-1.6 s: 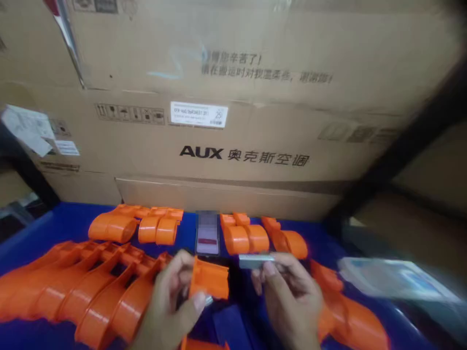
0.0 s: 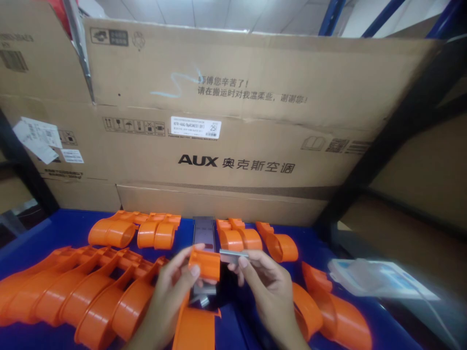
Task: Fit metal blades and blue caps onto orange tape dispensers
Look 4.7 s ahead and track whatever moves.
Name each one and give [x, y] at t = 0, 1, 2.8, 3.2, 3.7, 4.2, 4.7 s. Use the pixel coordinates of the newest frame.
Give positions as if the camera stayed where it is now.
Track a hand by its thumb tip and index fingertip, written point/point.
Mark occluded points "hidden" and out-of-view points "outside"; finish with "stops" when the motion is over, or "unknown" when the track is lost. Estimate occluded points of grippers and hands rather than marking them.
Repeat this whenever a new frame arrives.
orange tape dispenser: [196, 311] [198, 309] [179, 305] [192, 304] [205, 319] [208, 325] [193, 320]
serrated metal blade: [233, 257] [228, 252] [191, 236] [198, 237] [210, 249] [211, 254] [200, 247]
black plastic roller: hidden hidden [207, 271] [231, 244] [216, 259] [212, 263] [201, 254]
left hand: [198, 259]/[202, 245] [200, 261]/[199, 238] [182, 246]/[193, 246] [190, 250]/[189, 235] [210, 266]/[204, 240] [215, 278]/[209, 247] [204, 263]/[203, 250]
right hand: [239, 256]/[237, 264] [234, 253]/[228, 264] [218, 271]/[210, 262] [236, 254]/[235, 244] [232, 267]/[227, 256] [226, 270]/[221, 256] [241, 265]/[236, 269]

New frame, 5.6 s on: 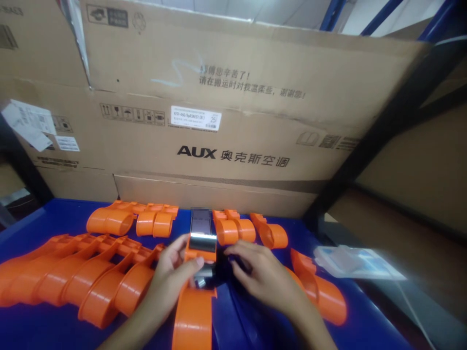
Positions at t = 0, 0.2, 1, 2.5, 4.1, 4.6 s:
orange tape dispenser: [194, 299] [193, 299] [198, 296] [199, 296] [190, 318] [162, 293]
small blue cap: [232, 258] [237, 252] [227, 256] [219, 261] [212, 267] [201, 259]
left hand: [205, 254]/[203, 241] [206, 253]/[203, 241] [206, 251]/[205, 243] [205, 250]/[203, 242] [213, 271]/[216, 248] [148, 221]/[181, 242]
right hand: [235, 259]/[225, 256] [236, 249]/[231, 248] [230, 254]/[232, 250] [222, 262]/[218, 266] [220, 274]/[218, 252] [206, 292]/[202, 265]

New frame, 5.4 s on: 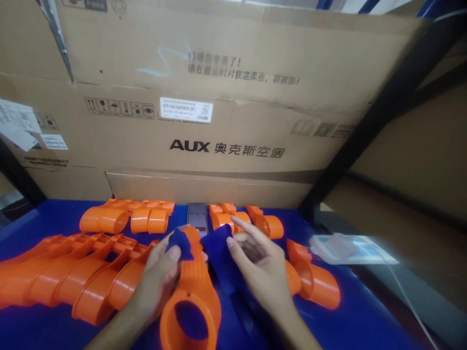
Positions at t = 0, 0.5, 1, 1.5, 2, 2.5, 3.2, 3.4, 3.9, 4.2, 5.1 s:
orange tape dispenser: [191, 290] [212, 288] [208, 278] [206, 276] [197, 241] [196, 242] [209, 241] [230, 250] [217, 251] [198, 236] [180, 221]
serrated metal blade: hidden hidden hidden hidden hidden hidden [198, 237] [255, 201] hidden hidden hidden
black plastic roller: hidden hidden hidden hidden hidden hidden hidden [248, 209] [224, 193] hidden hidden
small blue cap: [180, 243] [188, 252] [189, 254] [192, 263] hidden hidden hidden [263, 227] [237, 200] hidden hidden
flat blue plastic plate: [221, 253] [225, 249] [226, 251] [223, 253] [212, 262] [211, 264] [237, 257] [257, 247] [233, 232] hidden hidden
left hand: [181, 242]/[189, 228] [189, 251]/[186, 230] [199, 254]/[193, 229] [199, 264]/[189, 226] [200, 268]/[190, 229] [196, 260]/[188, 239] [209, 283]/[191, 222] [218, 303]/[204, 236] [209, 265]/[204, 223] unknown
right hand: [230, 237]/[231, 219] [232, 236]/[220, 221] [220, 262]/[217, 232] [217, 266]/[214, 232] [212, 271]/[213, 238] [210, 271]/[210, 242] [224, 268]/[235, 225] [265, 244]/[249, 217] [248, 229]/[227, 216] [259, 220]/[228, 224] [262, 221]/[225, 230]

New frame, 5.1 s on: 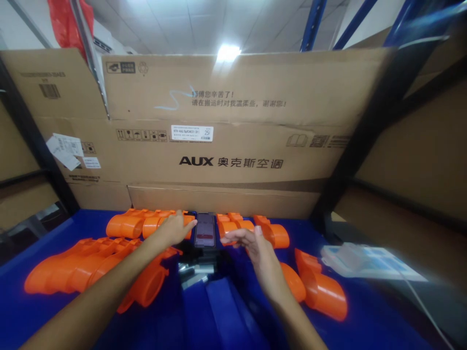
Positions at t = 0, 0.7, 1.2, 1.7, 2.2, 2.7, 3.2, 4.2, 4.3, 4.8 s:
orange tape dispenser: hidden [168, 224] [192, 229] [226, 281] [191, 264] [184, 262] [182, 262] [178, 262] [178, 261] [185, 265]
left hand: [195, 220]/[188, 214] [165, 233]/[177, 214] [190, 251]/[205, 213] unknown
right hand: [257, 225]/[227, 234] [250, 225]/[229, 236] [237, 227]/[230, 219] [235, 227]/[227, 225] [217, 270]/[213, 272] [216, 269]/[211, 271] [212, 269]/[206, 267] [213, 267]/[210, 271] [214, 267]/[211, 271] [234, 227]/[235, 235]

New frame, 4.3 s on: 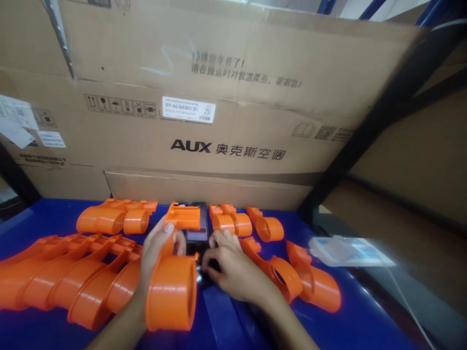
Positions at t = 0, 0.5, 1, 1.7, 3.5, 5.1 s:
orange tape dispenser: [172, 272] [181, 275] [190, 278] [191, 278] hidden hidden
left hand: [173, 221]/[176, 244] [185, 223]/[186, 234] [195, 226]/[197, 229] [197, 224]/[196, 241] unknown
right hand: [209, 265]/[206, 270] [236, 225]/[236, 233] [235, 225]/[233, 225] [235, 226]/[235, 230] [222, 211]/[218, 204] [201, 240]/[202, 233]

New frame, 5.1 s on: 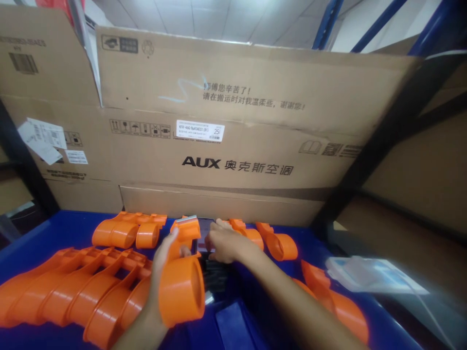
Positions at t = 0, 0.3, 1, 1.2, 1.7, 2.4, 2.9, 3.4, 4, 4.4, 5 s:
orange tape dispenser: hidden hidden [197, 288] [205, 296] [216, 304] [202, 301] [202, 305] [213, 306] stops
serrated metal blade: hidden hidden [198, 228] [203, 232] [214, 240] [205, 233] [203, 235] [209, 239] stops
black plastic roller: hidden [209, 244] [219, 227] [222, 237] [218, 247] [204, 240] [203, 242] [209, 247] stops
small blue cap: hidden hidden hidden hidden hidden hidden hidden [248, 258] [232, 254] [230, 260] [230, 260]
right hand: [211, 257]/[212, 250] [214, 246]/[214, 242] [228, 232]/[224, 223] [231, 244]/[226, 234] [230, 253]/[222, 241] [236, 270]/[229, 270] [239, 281]/[233, 277] [249, 260]/[248, 258] [238, 257]/[236, 259] [233, 262]/[235, 268] [233, 264]/[239, 271]

